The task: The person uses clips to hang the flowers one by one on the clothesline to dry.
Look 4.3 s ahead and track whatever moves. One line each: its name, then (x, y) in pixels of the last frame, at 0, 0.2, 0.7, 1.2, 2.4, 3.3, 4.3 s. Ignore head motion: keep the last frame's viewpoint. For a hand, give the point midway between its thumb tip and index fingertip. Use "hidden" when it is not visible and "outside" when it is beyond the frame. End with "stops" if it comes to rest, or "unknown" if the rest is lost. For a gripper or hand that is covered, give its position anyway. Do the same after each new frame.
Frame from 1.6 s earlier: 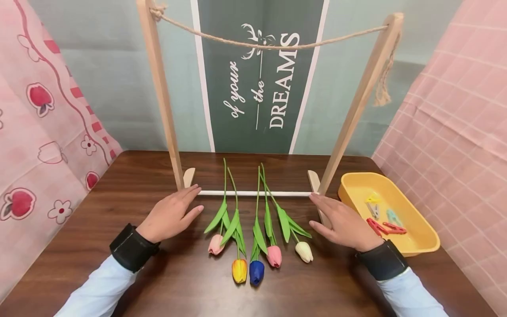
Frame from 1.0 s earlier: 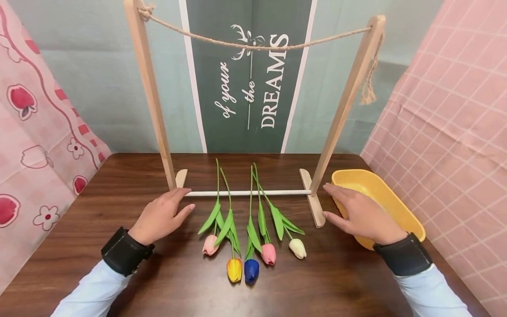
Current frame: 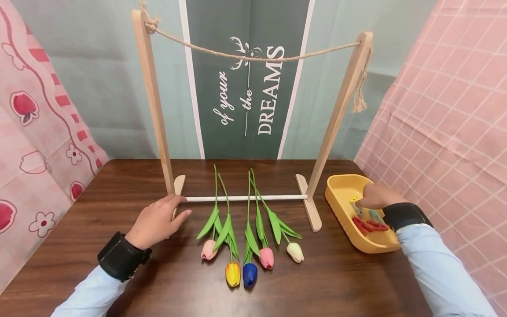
gray clothespin: (358, 211) (358, 211) (358, 213) hidden hidden (334, 183) (307, 180)
left hand: (190, 209) (189, 209) (189, 210) (190, 210) (189, 209) (189, 209) (210, 207)
right hand: (369, 207) (368, 207) (364, 210) (364, 209) (364, 200) (339, 187) (311, 185)

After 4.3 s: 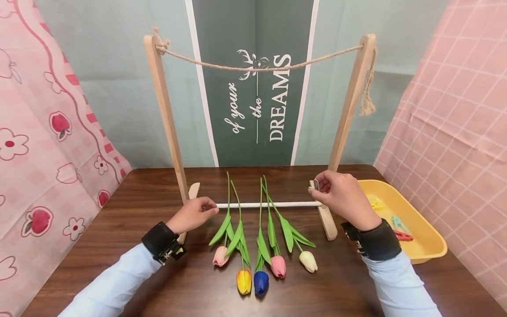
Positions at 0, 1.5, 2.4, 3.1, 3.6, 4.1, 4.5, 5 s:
pale pink tulip: (228, 217) (227, 215) (219, 196) (214, 182) (212, 171) (211, 164) (210, 161) (206, 158)
gray clothespin: (315, 185) (317, 183) (313, 186) (309, 188) (303, 190) (294, 160) (276, 120) (250, 88)
left hand: (221, 212) (232, 214) (226, 190) (222, 178) (221, 169) (220, 161) (218, 157) (213, 153)
right hand: (321, 190) (323, 189) (318, 191) (314, 193) (308, 194) (299, 164) (282, 121) (259, 79)

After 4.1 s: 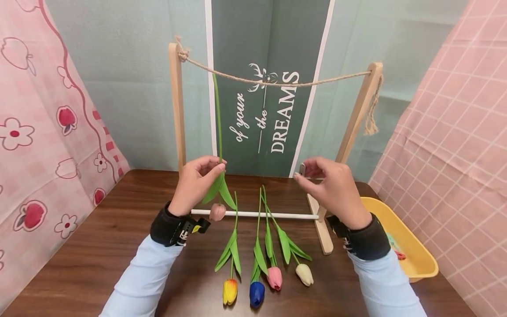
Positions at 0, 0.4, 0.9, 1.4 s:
gray clothespin: (302, 170) (289, 131) (269, 99) (249, 73)
left hand: (229, 166) (227, 162) (223, 158) (222, 158)
right hand: (306, 174) (295, 132) (278, 91) (256, 61)

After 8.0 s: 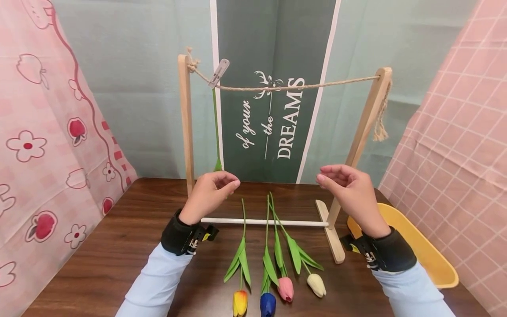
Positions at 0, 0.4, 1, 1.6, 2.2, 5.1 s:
left hand: (243, 185) (251, 191) (259, 201) (250, 222) (246, 226) (249, 241)
right hand: (326, 175) (339, 186) (354, 197) (378, 206) (391, 210) (389, 226)

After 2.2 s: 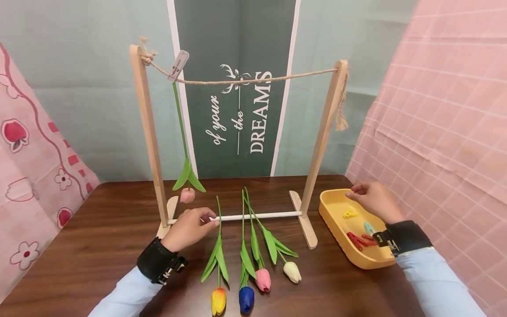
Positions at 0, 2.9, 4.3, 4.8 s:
left hand: (221, 224) (226, 238) stops
right hand: (357, 195) (357, 210) unknown

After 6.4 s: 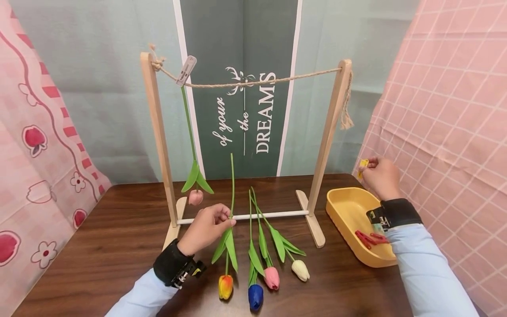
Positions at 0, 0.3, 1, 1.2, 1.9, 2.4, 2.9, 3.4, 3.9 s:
yellow-orange tulip: (230, 226) (230, 222) (228, 215) (227, 213) (230, 199) (230, 190) (229, 187) (227, 182) (228, 177)
yellow clothespin: (363, 166) (362, 160) (353, 144) (348, 139) (317, 123) (296, 110) (276, 97) (255, 86) (244, 76)
left hand: (237, 223) (237, 220) (235, 214) (234, 212) (236, 197) (236, 188) (235, 185) (233, 179) (234, 173)
right hand: (373, 166) (374, 156) (363, 139) (357, 135) (327, 117) (304, 103) (284, 89) (261, 77) (250, 67)

